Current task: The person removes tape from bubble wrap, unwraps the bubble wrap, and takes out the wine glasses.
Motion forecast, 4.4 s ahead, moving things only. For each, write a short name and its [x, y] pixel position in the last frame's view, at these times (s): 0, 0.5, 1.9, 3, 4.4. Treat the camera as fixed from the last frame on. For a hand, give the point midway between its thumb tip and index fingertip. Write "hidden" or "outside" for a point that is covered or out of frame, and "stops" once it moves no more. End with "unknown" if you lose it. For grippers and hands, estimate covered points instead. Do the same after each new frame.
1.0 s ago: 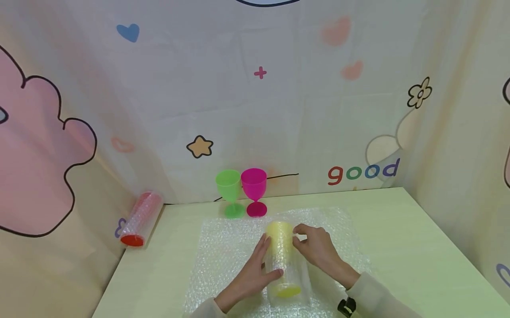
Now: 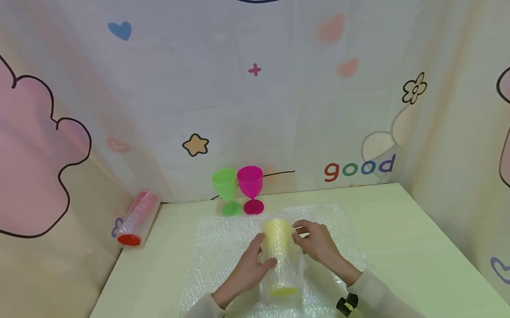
yellow plastic wine glass: [280, 254] [280, 255] [278, 254] [273, 253] [267, 253]
clear bubble wrap sheet: [284, 262] [287, 265] [292, 261] [293, 257] [288, 258]
left hand: [272, 238] [288, 236] [287, 236] [273, 236] [271, 237]
right hand: [292, 227] [291, 224] [288, 220] [297, 211] [293, 209]

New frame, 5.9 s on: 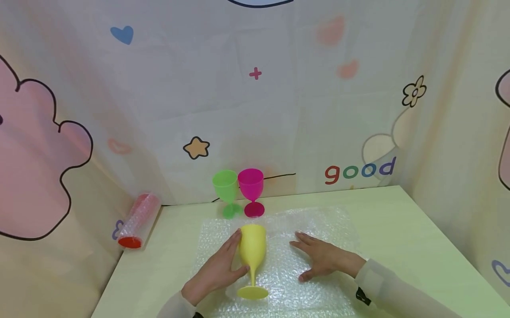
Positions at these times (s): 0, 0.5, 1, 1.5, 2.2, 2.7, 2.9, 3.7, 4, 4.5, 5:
yellow plastic wine glass: [253, 256] [262, 257] [262, 257] [262, 257] [262, 257] [264, 258] [264, 258] [262, 256] [260, 250] [246, 235] [224, 219]
left hand: [248, 243] [243, 253] [243, 260] [247, 253] [263, 272] [269, 277] [270, 277] [269, 276] [266, 274] [254, 259] [234, 239]

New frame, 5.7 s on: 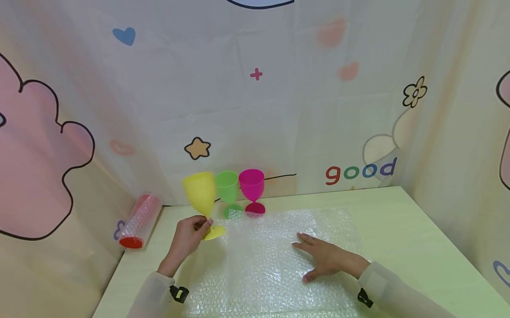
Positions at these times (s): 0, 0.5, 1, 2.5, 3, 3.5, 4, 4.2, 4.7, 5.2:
yellow plastic wine glass: [204, 202] [196, 194] [194, 193] [202, 195] stops
left hand: [218, 219] [213, 208] [211, 205] [208, 210] [197, 212] [160, 207] [152, 219] [152, 219] [152, 223] [155, 224]

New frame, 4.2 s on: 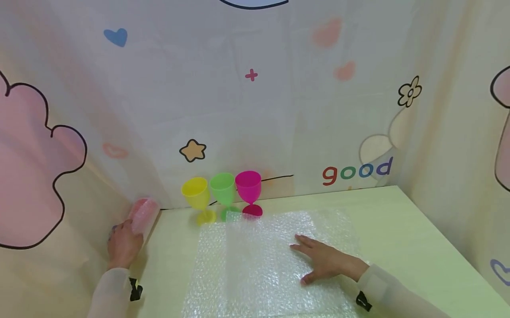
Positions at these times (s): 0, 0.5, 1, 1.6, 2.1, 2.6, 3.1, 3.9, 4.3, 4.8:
red wine glass in bubble wrap: [138, 224] [138, 225] [141, 225] [131, 224] [135, 216] [174, 213] [214, 222] [252, 245] [259, 247] [268, 255]
left hand: [147, 223] [148, 227] [151, 228] [142, 228] [147, 221] [180, 218] [215, 226] [252, 240] [260, 243] [263, 246]

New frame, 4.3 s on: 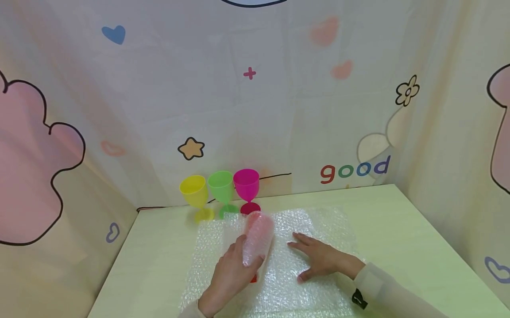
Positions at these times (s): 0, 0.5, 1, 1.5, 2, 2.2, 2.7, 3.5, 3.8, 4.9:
red wine glass in bubble wrap: [256, 245] [265, 253] [266, 254] [268, 255] stops
left hand: [258, 241] [260, 243] [261, 244] [263, 244] [269, 247] [271, 248] [271, 249] [274, 237] stops
right hand: [292, 253] [292, 254] [293, 254] [281, 242] [277, 246] [277, 245] [281, 243] [277, 228] [279, 228] [283, 222]

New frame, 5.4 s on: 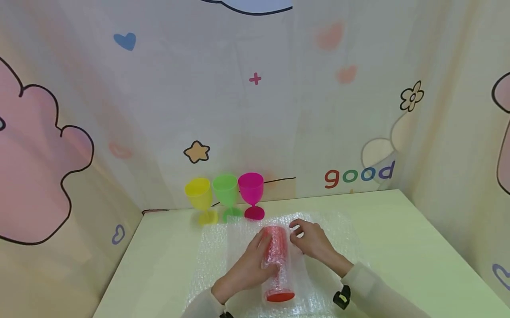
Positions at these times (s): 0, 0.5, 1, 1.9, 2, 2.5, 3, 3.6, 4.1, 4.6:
left hand: [277, 241] [287, 244] unknown

